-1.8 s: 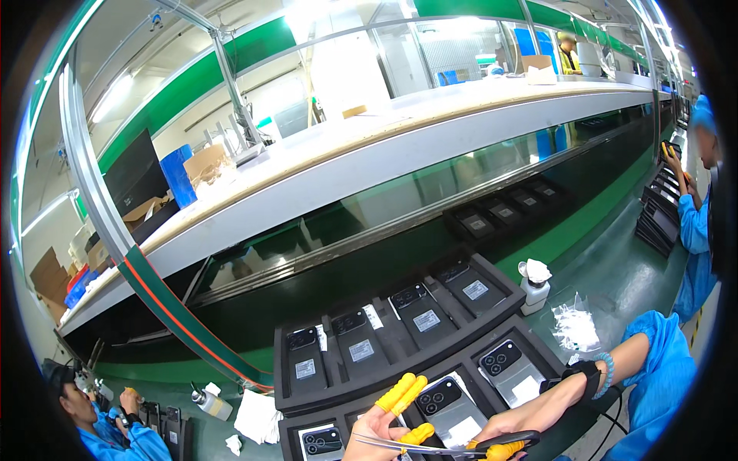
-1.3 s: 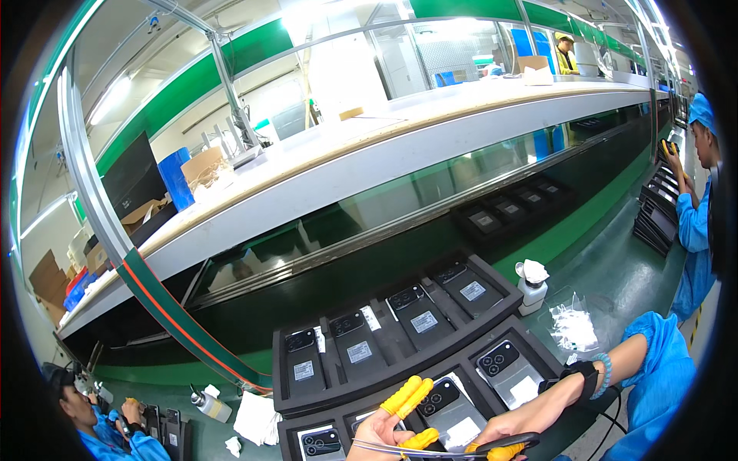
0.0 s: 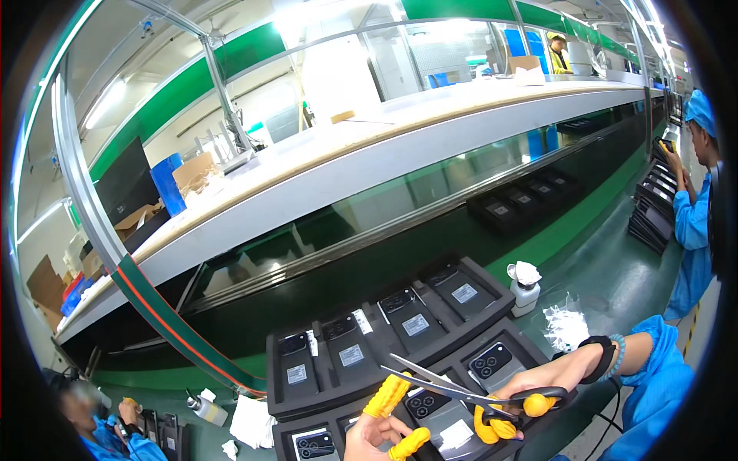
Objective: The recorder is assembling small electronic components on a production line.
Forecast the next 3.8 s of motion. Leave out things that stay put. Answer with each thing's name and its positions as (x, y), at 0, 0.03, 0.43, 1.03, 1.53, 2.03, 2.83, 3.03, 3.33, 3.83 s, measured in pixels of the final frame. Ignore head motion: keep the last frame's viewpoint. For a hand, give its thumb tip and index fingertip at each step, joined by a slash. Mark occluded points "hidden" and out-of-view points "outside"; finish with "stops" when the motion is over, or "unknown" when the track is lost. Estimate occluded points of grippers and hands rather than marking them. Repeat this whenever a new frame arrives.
black-handled metal scissors: (473, 396) (476, 397) (498, 417) (496, 434) (495, 433) (492, 434) (467, 440) (466, 441) (460, 444) (447, 444)
left hand: (424, 434)/(395, 386) (424, 434)/(395, 386) (435, 455)/(423, 400) (446, 457)/(452, 430) (446, 453)/(450, 426) (452, 456)/(454, 431) (439, 445)/(451, 431) (423, 451)/(442, 435) (421, 449)/(441, 433) (419, 448)/(430, 436)
right hand: (531, 413)/(496, 430) (536, 411)/(499, 429) (542, 431)/(521, 418) (549, 430)/(530, 425) (548, 432)/(530, 429) (545, 428)/(531, 428) (530, 443)/(506, 450) (527, 435)/(497, 448) (519, 436)/(485, 448) (492, 448)/outside

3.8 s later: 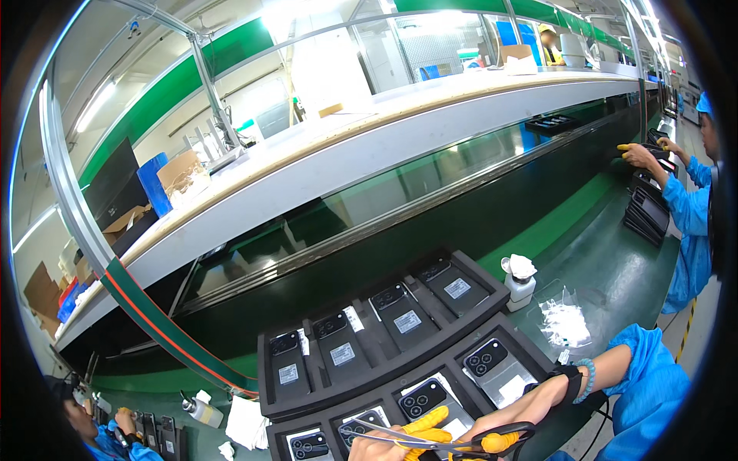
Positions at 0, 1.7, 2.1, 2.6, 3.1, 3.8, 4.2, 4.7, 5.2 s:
black-handled metal scissors: (441, 446) (456, 443) (480, 411) (489, 435) (494, 437) (490, 444) (489, 441) (477, 449) (467, 450)
left hand: (413, 449)/(424, 436) (412, 446)/(418, 432) (437, 446)/(441, 422) outside/(455, 449) outside/(451, 454) outside/(448, 457) outside/(441, 460) stops
right hand: (487, 451)/outside (506, 454)/(499, 458) (539, 429)/(512, 433) (547, 436)/(524, 436) (550, 435)/(528, 435) (547, 441)/(527, 444) (548, 440)/(525, 446) (537, 450)/(511, 457) (528, 442)/(492, 457)

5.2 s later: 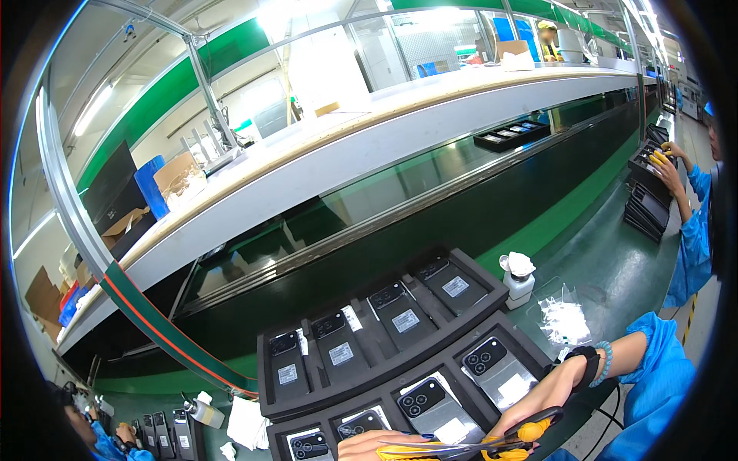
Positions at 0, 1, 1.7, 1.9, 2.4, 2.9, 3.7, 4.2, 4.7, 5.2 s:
black-handled metal scissors: (467, 449) (451, 452) (434, 451) (431, 452) (444, 453) (445, 456) (448, 458) (436, 457) (432, 456) (443, 459)
left hand: outside/(441, 460) outside/(435, 458) outside outside/(418, 460) stops
right hand: (528, 442)/(492, 456) (506, 452)/(476, 460) (504, 451)/(478, 459) (501, 451)/(472, 453) outside outside outside outside outside outside

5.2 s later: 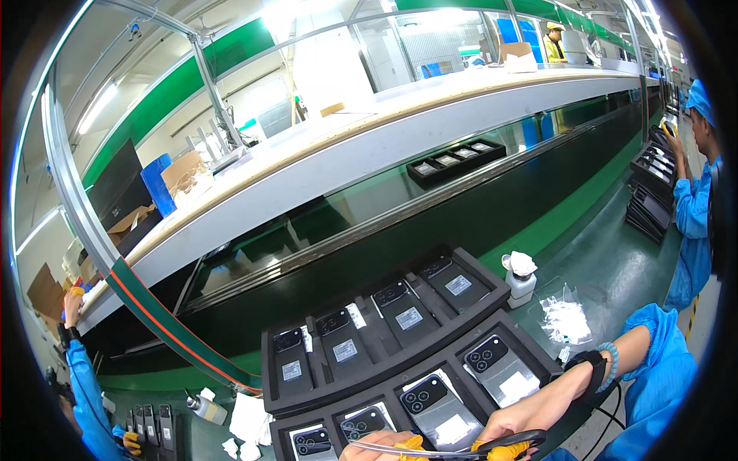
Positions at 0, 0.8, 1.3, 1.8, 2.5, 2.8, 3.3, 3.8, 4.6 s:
black-handled metal scissors: (444, 455) (449, 440) (435, 377) (418, 371) (402, 383) (392, 390) (325, 390) (429, 373) (446, 392)
left hand: outside/(417, 452) (427, 457)/(427, 451) (324, 420)/(355, 370) (336, 401)/(359, 373) (361, 398)/(363, 384) (436, 417)/(421, 380) (337, 404)/(357, 373) (366, 398)/(419, 392) (441, 447)/(448, 414)
right hand: outside (509, 457)/outside (482, 402)/(467, 414) (439, 410)/(417, 402) (430, 418)/(410, 401) (421, 422)/(411, 394) (429, 384)/(411, 366) (444, 352)/(431, 350) (453, 375)/(433, 374)

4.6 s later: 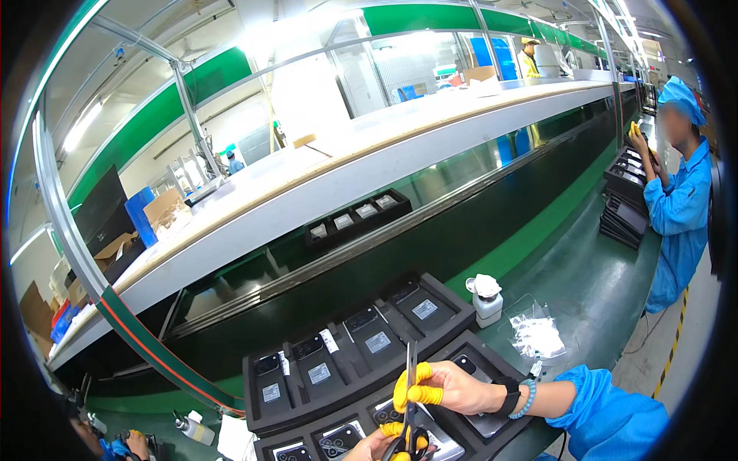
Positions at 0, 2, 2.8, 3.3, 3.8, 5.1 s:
black-handled metal scissors: (411, 409) (372, 428) (380, 433) (380, 436) (383, 438) (377, 439)
left hand: (409, 459)/(417, 429) (355, 431)/(335, 421) (343, 436)/(334, 441) (338, 446)/(335, 445) (333, 449)/(331, 446) (338, 438)/(326, 434)
right hand: (415, 394)/(397, 393) (438, 400)/(397, 371) (443, 399)/(404, 371) (449, 405)/(409, 379) (452, 409)/(409, 385) (431, 403)/(395, 401)

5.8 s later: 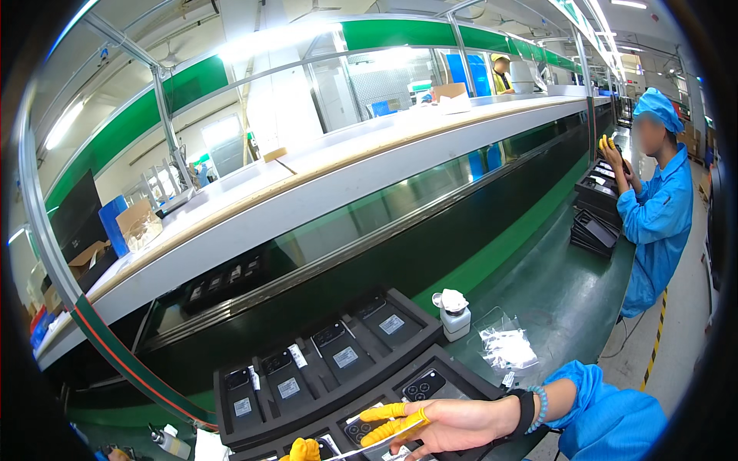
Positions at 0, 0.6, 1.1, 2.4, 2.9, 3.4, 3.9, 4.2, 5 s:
black-handled metal scissors: (348, 454) (345, 458) outside (327, 450) (324, 451) (321, 447) (321, 446) (322, 448) (327, 448)
left hand: (309, 454)/(299, 452) (307, 454)/(293, 451) (308, 458)/(292, 455) (326, 447)/(282, 426) (326, 446)/(278, 428) (322, 448)/(278, 429) (328, 444)/(282, 428) (329, 446)/(282, 429) (335, 454)/(293, 435)
right hand: (402, 413)/(365, 422) (394, 436)/(353, 445) (390, 440)/(351, 446) (368, 423)/(331, 421) (358, 421)/(321, 420) (348, 420)/(315, 414) (338, 420)/(307, 411) (334, 419)/(305, 412) (327, 424)/(306, 416)

